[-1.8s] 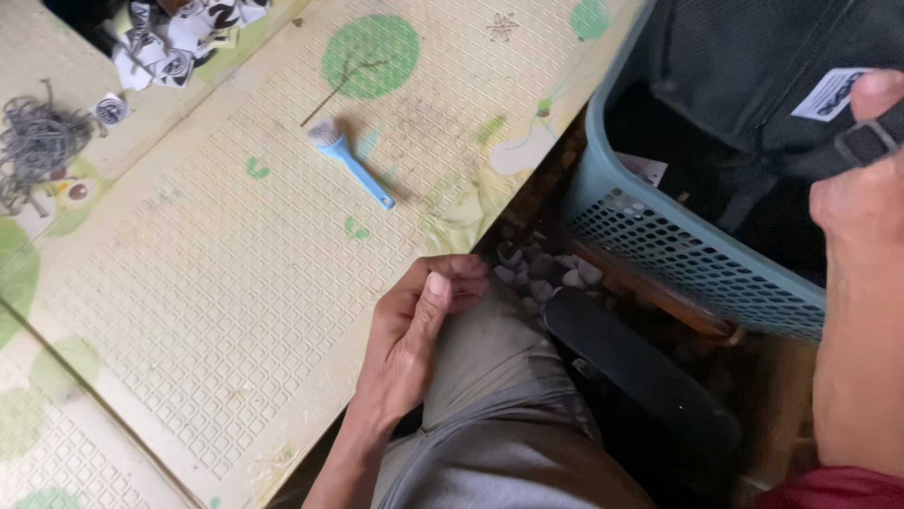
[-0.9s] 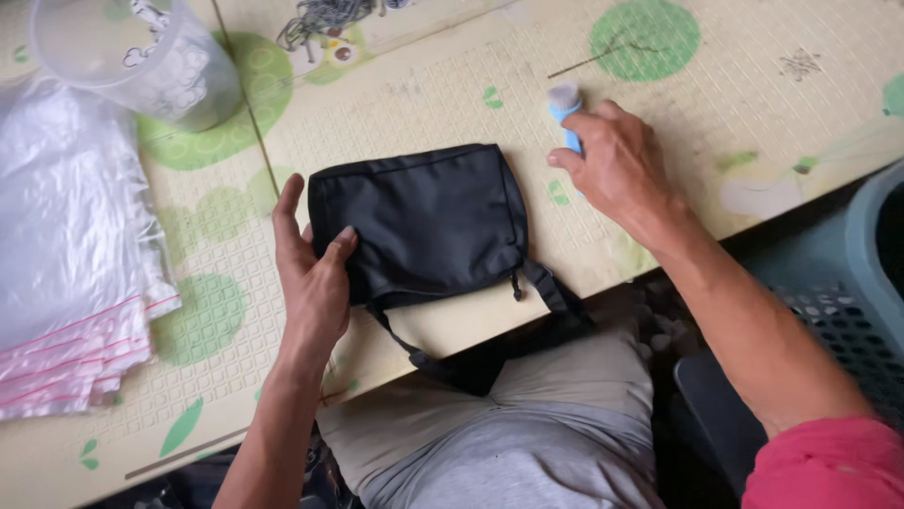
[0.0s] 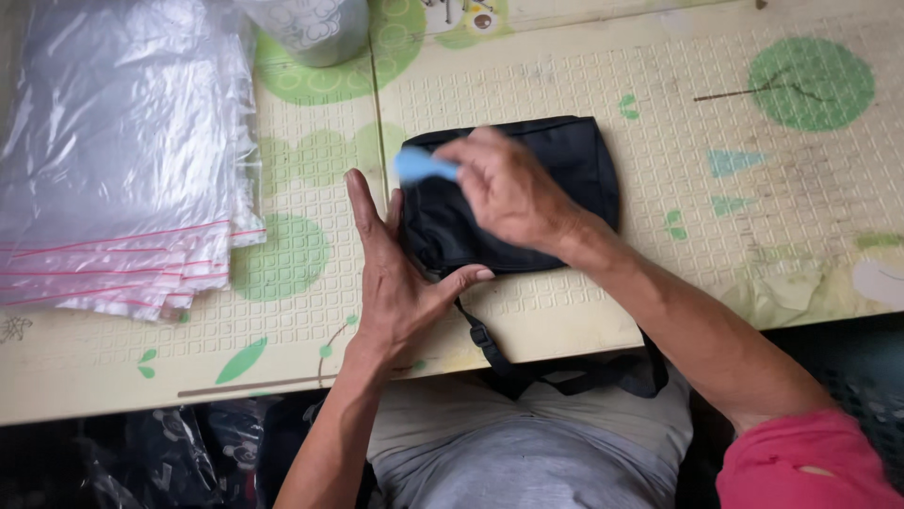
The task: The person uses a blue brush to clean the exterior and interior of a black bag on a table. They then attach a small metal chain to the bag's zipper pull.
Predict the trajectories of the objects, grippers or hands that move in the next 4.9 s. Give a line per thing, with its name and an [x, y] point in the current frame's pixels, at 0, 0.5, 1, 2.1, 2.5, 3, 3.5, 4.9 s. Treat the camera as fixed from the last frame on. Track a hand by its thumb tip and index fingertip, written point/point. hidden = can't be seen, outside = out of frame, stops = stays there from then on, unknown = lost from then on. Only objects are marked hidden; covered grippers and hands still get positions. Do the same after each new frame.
black shoulder bag: [506, 195] [495, 207] [494, 196] [506, 200] [506, 201] [520, 219] [514, 213] [511, 208]
small blue brush: [441, 168] [439, 149] [494, 266] [578, 268] [581, 228] [638, 172] [564, 303] [595, 276]
left hand: [485, 276]/[354, 179] [473, 283]/[337, 178] [485, 271]/[388, 172] [496, 267]/[452, 202] [495, 268]/[452, 202] [501, 271]/[460, 205] [499, 263]/[453, 203] [443, 299]/[438, 229]
right hand: [463, 167]/[438, 160] [454, 147]/[423, 138] [517, 245]/[481, 266] [606, 261]/[562, 266] [611, 226]/[573, 224] [669, 177]/[636, 163] [588, 296]/[546, 303] [623, 282]/[585, 262]

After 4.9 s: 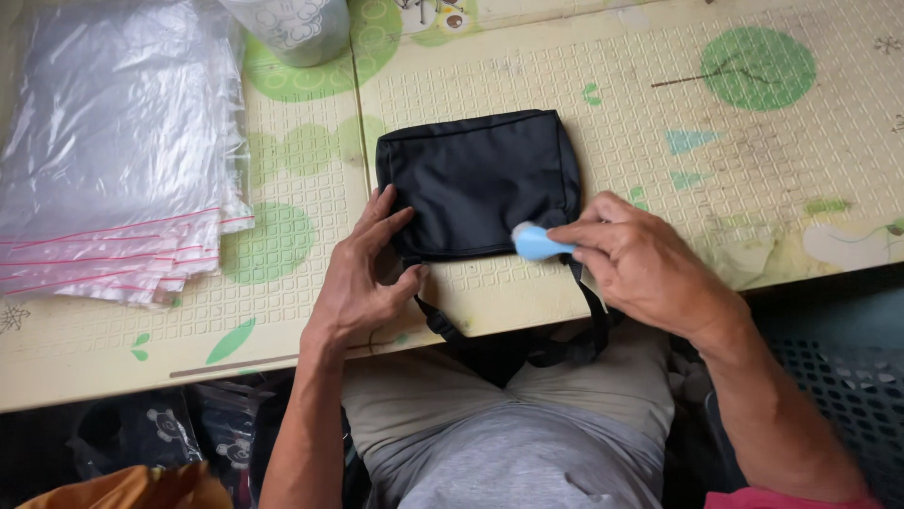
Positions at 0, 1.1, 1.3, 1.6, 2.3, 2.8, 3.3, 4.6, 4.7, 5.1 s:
small blue brush: [558, 245] [593, 223] [571, 239] [485, 266] [523, 261] [466, 299] [531, 94] [618, 108] [593, 147] [605, 236]
left hand: [417, 271]/[412, 209] [429, 261]/[419, 215] [429, 242]/[422, 228] [436, 223]/[423, 231] [433, 229]/[421, 227] [412, 234]/[376, 196] [412, 238]/[387, 184] [420, 165]/[445, 135] [491, 199]/[495, 162] [495, 203]/[495, 159]
right hand: [583, 248]/[548, 231] [621, 242]/[594, 209] [597, 258]/[576, 227] [498, 281]/[482, 263] [535, 273]/[516, 258] [491, 297]/[463, 299] [540, 107]/[528, 86] [630, 118]/[617, 99] [608, 155]/[590, 140] [618, 245]/[591, 231]

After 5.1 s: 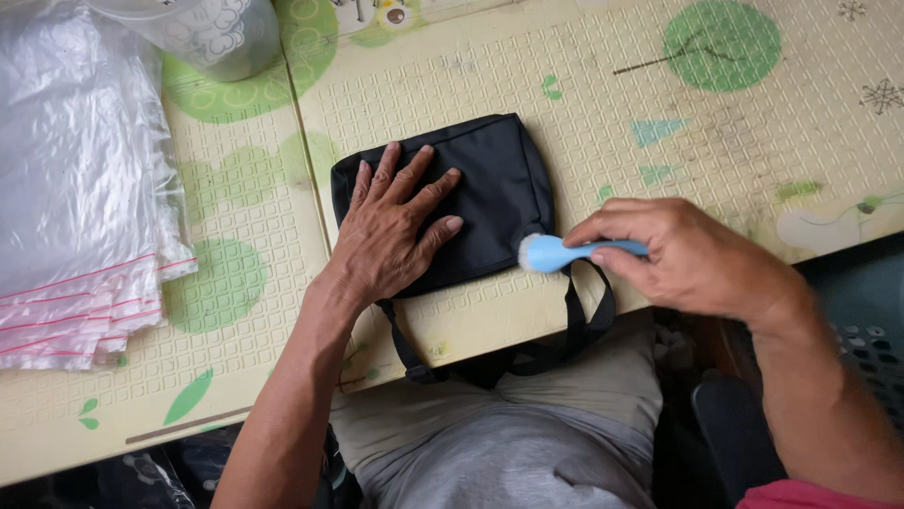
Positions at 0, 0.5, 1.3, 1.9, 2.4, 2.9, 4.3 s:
small blue brush: [576, 252] [597, 235] [638, 271] [655, 283] [660, 275] [707, 242] [440, 347]
left hand: [457, 222]/[454, 172] [522, 240]/[491, 157] [563, 255]/[543, 201] [551, 248]/[564, 226] [554, 245]/[566, 221] [503, 270]/[478, 201] [473, 245]/[470, 252]
right hand: [590, 261]/[561, 247] [622, 252]/[595, 226] [657, 285]/[630, 264] [676, 299]/[650, 280] [677, 287]/[651, 270] [670, 251]/[688, 265] [450, 362]/[427, 328]

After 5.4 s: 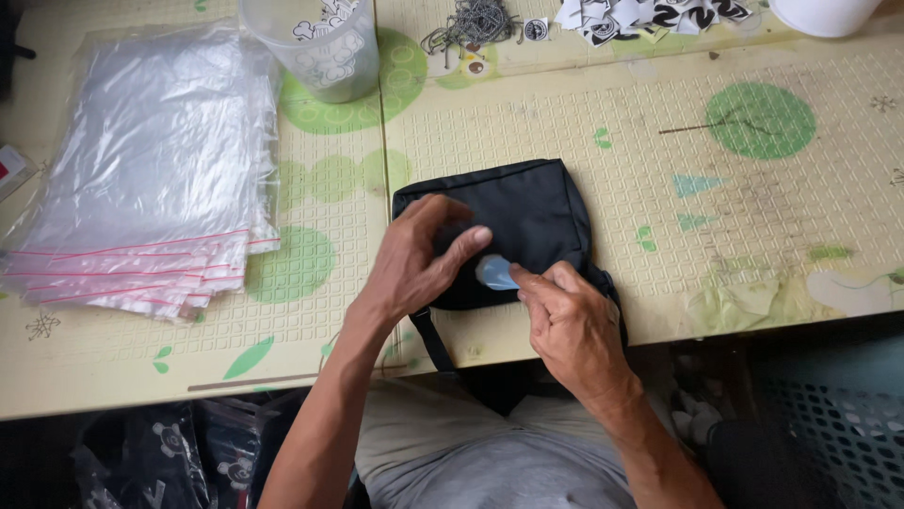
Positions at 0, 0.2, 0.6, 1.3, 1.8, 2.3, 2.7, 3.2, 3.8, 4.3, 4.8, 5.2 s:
black shoulder bag: [493, 229] [493, 229] [494, 227] [490, 228] [491, 225] [493, 226] [491, 225] [484, 214] [477, 209] [399, 160] [504, 237] [499, 238]
small blue brush: [510, 279] [516, 277] [461, 296] [438, 306] [449, 312] [630, 314] [443, 245] [438, 213] [616, 160] [629, 158] [586, 185] [524, 193]
left hand: [491, 238]/[472, 216] [439, 313]/[426, 283] [408, 286]/[416, 278] [401, 279]/[410, 273] [404, 275]/[412, 271] [411, 290]/[414, 280] [432, 295]/[407, 284] [431, 281]/[404, 280] [412, 250]/[386, 247] [431, 216]/[452, 211] [638, 291]/[607, 249] [452, 276]/[403, 248]
right hand: [521, 290]/[508, 274] [524, 290]/[512, 271] [480, 306]/[460, 280] [449, 317]/[436, 302] [460, 320]/[446, 308] [641, 329]/[626, 300] [454, 251]/[434, 235] [447, 221]/[430, 198] [613, 172]/[617, 145] [628, 171]/[630, 150] [576, 202]/[597, 200] [535, 205]/[514, 183]

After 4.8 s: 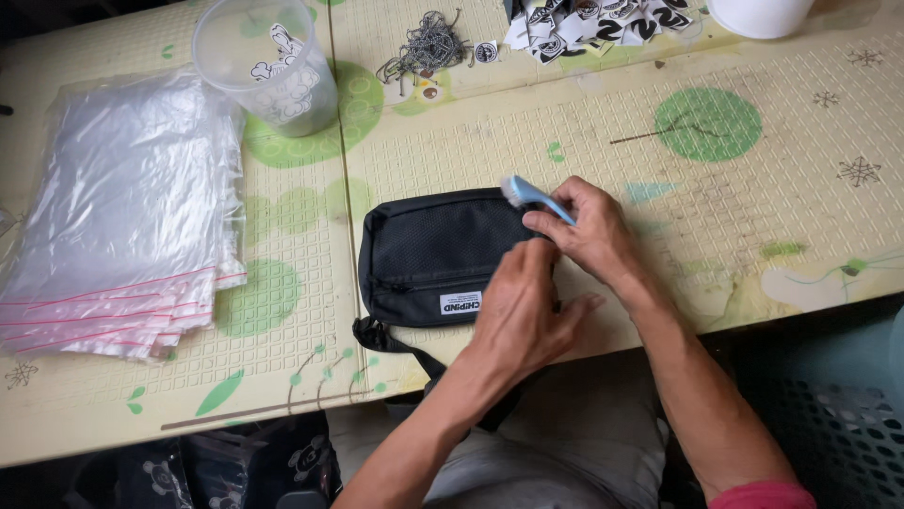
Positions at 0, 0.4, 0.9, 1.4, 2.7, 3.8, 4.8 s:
small blue brush: [538, 199] [474, 213] [412, 224] [529, 297] [474, 265] [433, 212] [460, 214]
left hand: [587, 302]/[554, 262] [409, 298]/[362, 273] [426, 311]/[369, 283] [443, 318]/[367, 279] [436, 327]/[367, 278] [414, 304]/[364, 281] [418, 249]/[402, 233]
right hand: [529, 217]/[550, 213] [485, 224]/[464, 204] [422, 226]/[403, 222] [544, 296]/[517, 292] [487, 261]/[471, 267] [446, 214]/[432, 206] [474, 217]/[453, 202]

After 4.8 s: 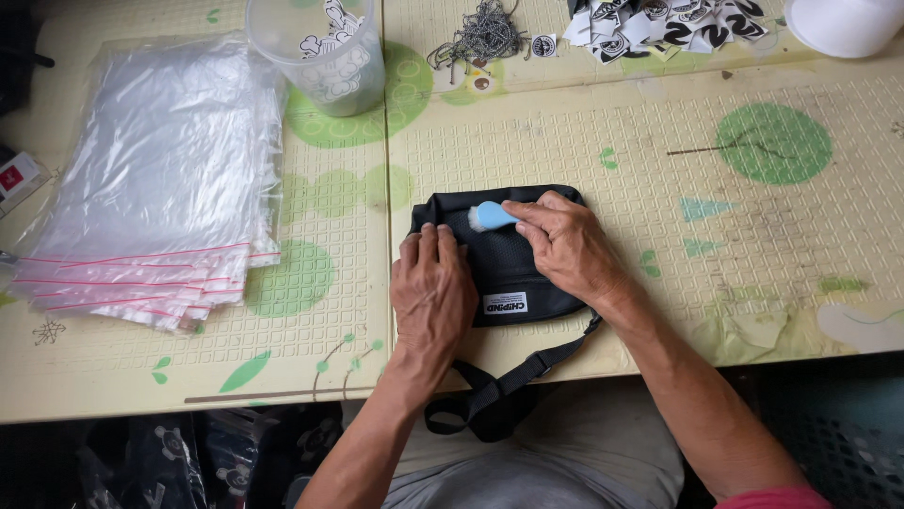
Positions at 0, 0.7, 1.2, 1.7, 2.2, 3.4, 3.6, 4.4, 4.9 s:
small blue brush: [506, 215] [454, 172] [535, 186] [578, 202] [603, 221] [512, 168] [523, 186] [630, 234] [637, 295]
left hand: [461, 248]/[444, 230] [464, 276]/[444, 240] [463, 260]/[420, 224] [503, 266]/[422, 223] [501, 261]/[421, 223] [507, 224]/[516, 197] [504, 221]/[511, 214] [540, 216]/[511, 212] [551, 218]/[518, 187]
right hand: [520, 220]/[500, 201] [467, 173]/[451, 171] [548, 198]/[536, 194] [595, 215]/[576, 201] [619, 237]/[604, 210] [521, 166]/[502, 162] [532, 191]/[509, 189] [647, 241]/[621, 224] [663, 296]/[628, 280]

